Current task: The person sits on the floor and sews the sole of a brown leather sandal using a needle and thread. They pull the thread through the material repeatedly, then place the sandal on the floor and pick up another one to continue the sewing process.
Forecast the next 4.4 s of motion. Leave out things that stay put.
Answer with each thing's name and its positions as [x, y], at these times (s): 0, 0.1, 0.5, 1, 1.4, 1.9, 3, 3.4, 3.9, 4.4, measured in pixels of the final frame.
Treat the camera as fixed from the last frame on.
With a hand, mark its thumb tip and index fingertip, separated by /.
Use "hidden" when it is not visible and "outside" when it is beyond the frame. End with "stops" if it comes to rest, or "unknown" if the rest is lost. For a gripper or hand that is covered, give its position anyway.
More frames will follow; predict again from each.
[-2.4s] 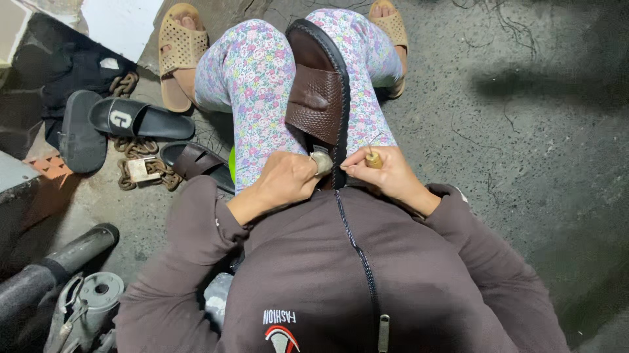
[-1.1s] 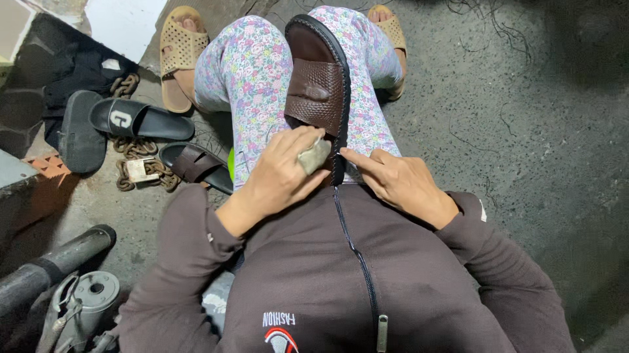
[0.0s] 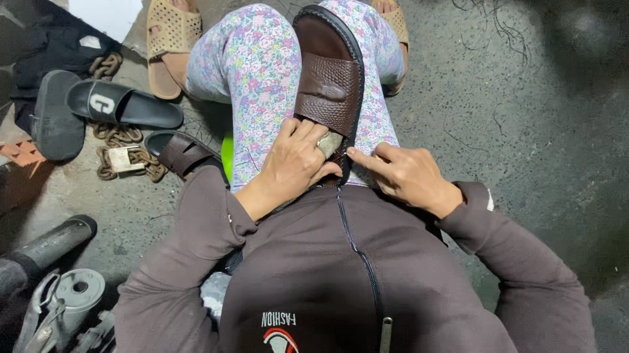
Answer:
wooden-handled sewing awl: [355, 159] [355, 159] [354, 160] [362, 160] [357, 159] [359, 160] [391, 167] [369, 176] [367, 170] [446, 143]
left hand: [341, 169]/[320, 152] [341, 168]/[318, 155] [336, 163]/[309, 162] [347, 180]/[352, 178] [334, 152]/[336, 146] [337, 161]/[336, 144] [336, 176]/[336, 167] [345, 160]/[343, 164] [340, 158]/[341, 162] [329, 160]/[333, 154]
right hand: [377, 166]/[350, 151] [376, 166]/[348, 153] [375, 171]/[349, 154] [371, 167]/[351, 154] [371, 167]/[352, 156] [381, 173]/[355, 153] [371, 172]/[372, 161] [354, 177]/[348, 169] [373, 178]/[369, 169] [458, 113]/[450, 103]

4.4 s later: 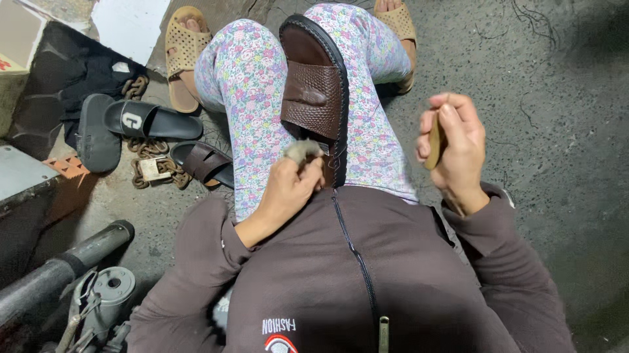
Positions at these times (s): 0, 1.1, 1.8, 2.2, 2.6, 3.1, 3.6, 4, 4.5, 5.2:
wooden-handled sewing awl: [434, 139] [364, 158] [371, 149] [367, 150] [375, 154] [356, 164] [349, 157] [348, 155] [347, 153] [347, 159]
left hand: [318, 162]/[321, 156] [329, 193]/[336, 190] [342, 154]/[346, 150] [333, 104]/[337, 105] [318, 161]/[322, 162] [244, 121]/[235, 116] [334, 173]/[312, 156] [337, 170]/[314, 158] [334, 168]/[312, 157] [320, 167]/[323, 165]
right hand: [444, 108]/[435, 98] [347, 159]/[345, 151] [348, 166]/[348, 159] [343, 160]/[343, 156] [348, 168]/[350, 162] [363, 168]/[345, 148] [366, 168]/[341, 150] [375, 167]/[346, 150] [364, 161]/[338, 150] [361, 168]/[338, 159]

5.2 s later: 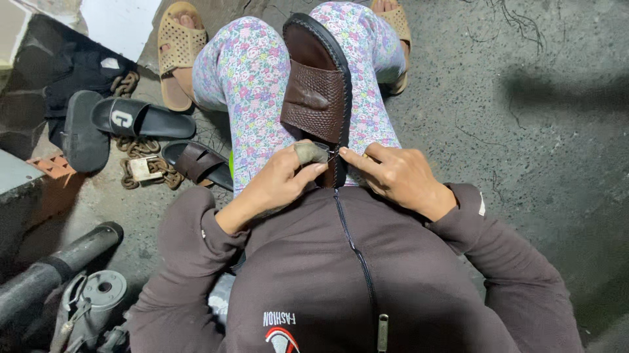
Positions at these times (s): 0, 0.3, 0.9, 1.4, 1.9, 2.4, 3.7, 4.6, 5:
wooden-handled sewing awl: [351, 157] [361, 157] [351, 156] [349, 157] [348, 154] [348, 152] [358, 162] [366, 164] [357, 159]
left hand: [325, 165]/[328, 162] [339, 168]/[340, 163] [326, 182]/[319, 148] [306, 171]/[306, 168] [343, 179]/[352, 171] [323, 155]/[321, 142] [333, 151]/[331, 146] [312, 170]/[314, 156] [331, 174]/[324, 166]
right hand: [365, 166]/[343, 157] [365, 165]/[343, 156] [365, 164]/[343, 154] [366, 163]/[341, 153] [362, 170]/[342, 150] [364, 165]/[346, 146] [383, 177]/[351, 156] [372, 170]/[357, 157] [365, 168]/[354, 156]

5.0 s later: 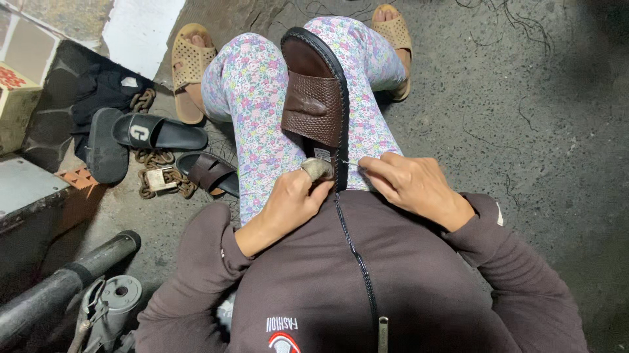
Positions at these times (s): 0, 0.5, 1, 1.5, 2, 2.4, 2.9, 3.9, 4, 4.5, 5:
wooden-handled sewing awl: [361, 167] [356, 169] [382, 169] [357, 151] [362, 157] [369, 156] [376, 151] [377, 151] [379, 152] [382, 149] [382, 159]
left hand: [336, 182]/[329, 175] [349, 211]/[350, 211] [323, 177]/[334, 168] [330, 160]/[324, 167] [326, 172]/[313, 183] [320, 184]/[326, 187] [343, 177]/[346, 173] [342, 153]/[345, 149] [351, 164]/[351, 158] [346, 124]/[351, 123] [338, 191]/[343, 187]
right hand: [369, 175]/[358, 164] [364, 176]/[354, 163] [385, 157]/[370, 151] [347, 156]/[348, 141] [350, 153]/[350, 151] [353, 158]/[352, 152] [350, 164]/[349, 161] [351, 167]/[349, 164] [353, 168]/[353, 165] [357, 165]/[350, 158] [354, 172]/[347, 167]

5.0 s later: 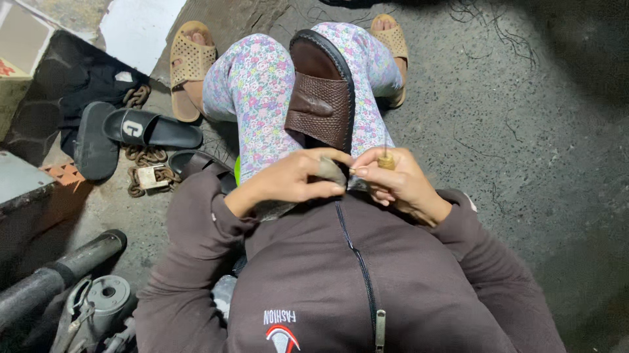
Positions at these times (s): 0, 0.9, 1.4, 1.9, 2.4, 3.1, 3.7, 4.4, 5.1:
wooden-handled sewing awl: [385, 160] [354, 160] [375, 163] [367, 160] [350, 163] [351, 161] [352, 160] [357, 161] [376, 156]
left hand: [343, 190]/[348, 186] [337, 175]/[321, 154] [339, 173]/[326, 152] [338, 172]/[314, 161] [318, 172]/[310, 174] [329, 157]/[329, 149] [326, 159]/[321, 155] [335, 159]/[330, 156] [329, 158]/[330, 157]
right hand: [357, 172]/[350, 167] [370, 172]/[347, 155] [375, 175]/[350, 152] [368, 167]/[344, 153] [367, 173]/[348, 162] [366, 167]/[345, 156] [367, 165]/[347, 156] [376, 176]/[350, 155] [380, 163]/[370, 152]

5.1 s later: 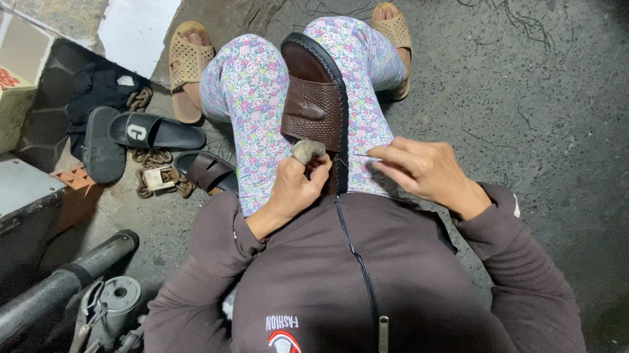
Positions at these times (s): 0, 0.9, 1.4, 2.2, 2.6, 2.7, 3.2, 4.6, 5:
brown leather sandal with black sole: [316, 113] [315, 112] [316, 114] [317, 110] [315, 114] [315, 116] [317, 111] [307, 95] [285, 92]
wooden-handled sewing awl: [374, 157] [355, 167] [349, 179] [467, 260] [433, 327] [430, 327] [372, 171] [351, 154] [325, 152]
left hand: [326, 160]/[327, 159] [308, 169]/[311, 174] [311, 175]/[308, 181] [336, 177]/[347, 158] [340, 179]/[337, 171] [340, 181]/[335, 171] [327, 168]/[329, 165] [331, 182]/[301, 134] [306, 168]/[293, 131]
right hand: [377, 164]/[367, 153] [357, 169]/[360, 166] [345, 176]/[342, 185] [593, 348]/[556, 331] outside outside/[507, 346] [351, 183]/[347, 149] [332, 167]/[327, 130] [331, 163]/[309, 140]

